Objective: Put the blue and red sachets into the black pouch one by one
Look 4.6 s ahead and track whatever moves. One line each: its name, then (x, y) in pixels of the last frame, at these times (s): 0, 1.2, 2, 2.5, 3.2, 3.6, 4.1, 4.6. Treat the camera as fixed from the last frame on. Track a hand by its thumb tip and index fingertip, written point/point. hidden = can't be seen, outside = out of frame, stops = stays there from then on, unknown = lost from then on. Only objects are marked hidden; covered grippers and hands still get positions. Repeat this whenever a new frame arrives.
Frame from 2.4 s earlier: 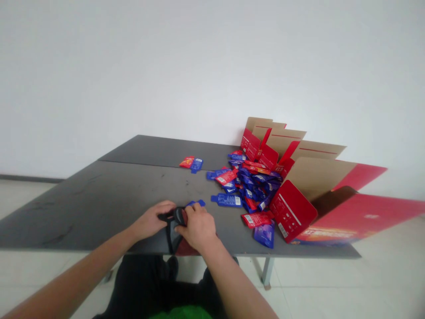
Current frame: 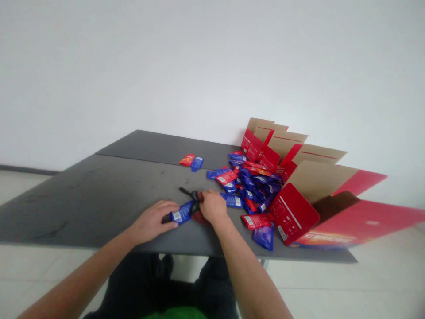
black and dark red pouch: (197, 206) (175, 219) (179, 210) (178, 216) (182, 212) (174, 217) (204, 228) (211, 233)
right hand: (201, 199)/(201, 201) (180, 211)/(184, 206) (187, 202)/(189, 200) (185, 206)/(188, 203) (186, 207)/(189, 204) (181, 207)/(185, 203) (213, 219)/(214, 219) (220, 227)/(221, 223)

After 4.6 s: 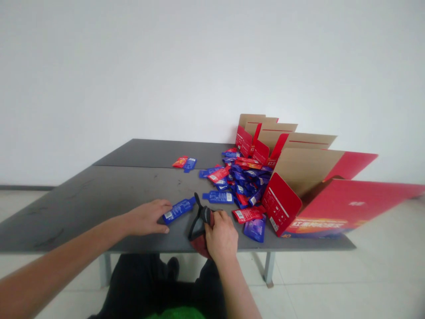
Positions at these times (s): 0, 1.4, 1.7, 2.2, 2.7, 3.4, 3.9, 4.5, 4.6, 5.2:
black and dark red pouch: (201, 229) (173, 198) (174, 204) (169, 204) (167, 202) (188, 197) (185, 195) (177, 193) (163, 200) (171, 200)
blue sachet: (179, 209) hidden (169, 200) hidden hidden (176, 201) (174, 201) (171, 201) (195, 198) (170, 201)
left hand: (168, 229)/(174, 213) (171, 204)/(173, 198) (169, 205)/(173, 195) (169, 206)/(174, 197) (169, 206)/(173, 200) (170, 207)/(173, 194) (170, 207)/(173, 195) (171, 207)/(173, 196) stops
right hand: (209, 223)/(210, 219) (179, 194)/(185, 190) (179, 200)/(182, 202) (175, 196)/(176, 197) (176, 195)/(176, 196) (193, 190)/(192, 193) (191, 191)/(191, 193) (184, 191)/(184, 192) (174, 195)/(174, 195) (182, 192)/(182, 195)

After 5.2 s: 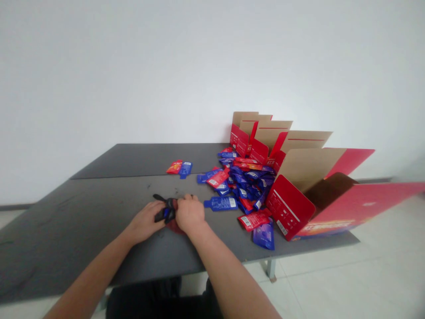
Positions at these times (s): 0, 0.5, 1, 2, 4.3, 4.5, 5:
black and dark red pouch: (170, 212) (164, 216) (163, 216) (200, 252) (189, 232) (187, 232) (169, 230)
blue sachet: (168, 213) (196, 207) (196, 207) (213, 200) stops
red sachet: (175, 167) (175, 167) (175, 167) (175, 167) (176, 225) (176, 225) (204, 216)
left hand: (169, 219)/(170, 209) (169, 218)/(173, 210) (168, 219)/(171, 211) (207, 206)/(208, 196) (182, 225)/(182, 219) (176, 227)/(177, 222) (173, 229)/(179, 223)
right hand: (182, 202)/(182, 205) (176, 206)/(175, 207) (174, 205)/(175, 206) (209, 244)/(203, 234) (196, 222)/(196, 221) (194, 218)/(197, 222) (175, 218)/(179, 219)

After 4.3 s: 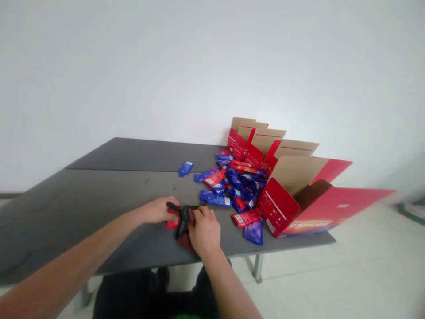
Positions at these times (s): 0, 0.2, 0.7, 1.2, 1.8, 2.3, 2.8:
black and dark red pouch: (185, 226) (184, 227) (167, 223) (168, 224) (174, 223) stops
red sachet: (173, 220) (173, 219) (201, 213) (201, 212) hidden hidden hidden
left hand: (179, 220)/(179, 215) (173, 221)/(174, 216) (169, 223)/(176, 218) stops
right hand: (193, 218)/(192, 216) (191, 214)/(193, 218) (173, 212)/(176, 214) (177, 211)/(178, 211) (182, 212)/(183, 215) stops

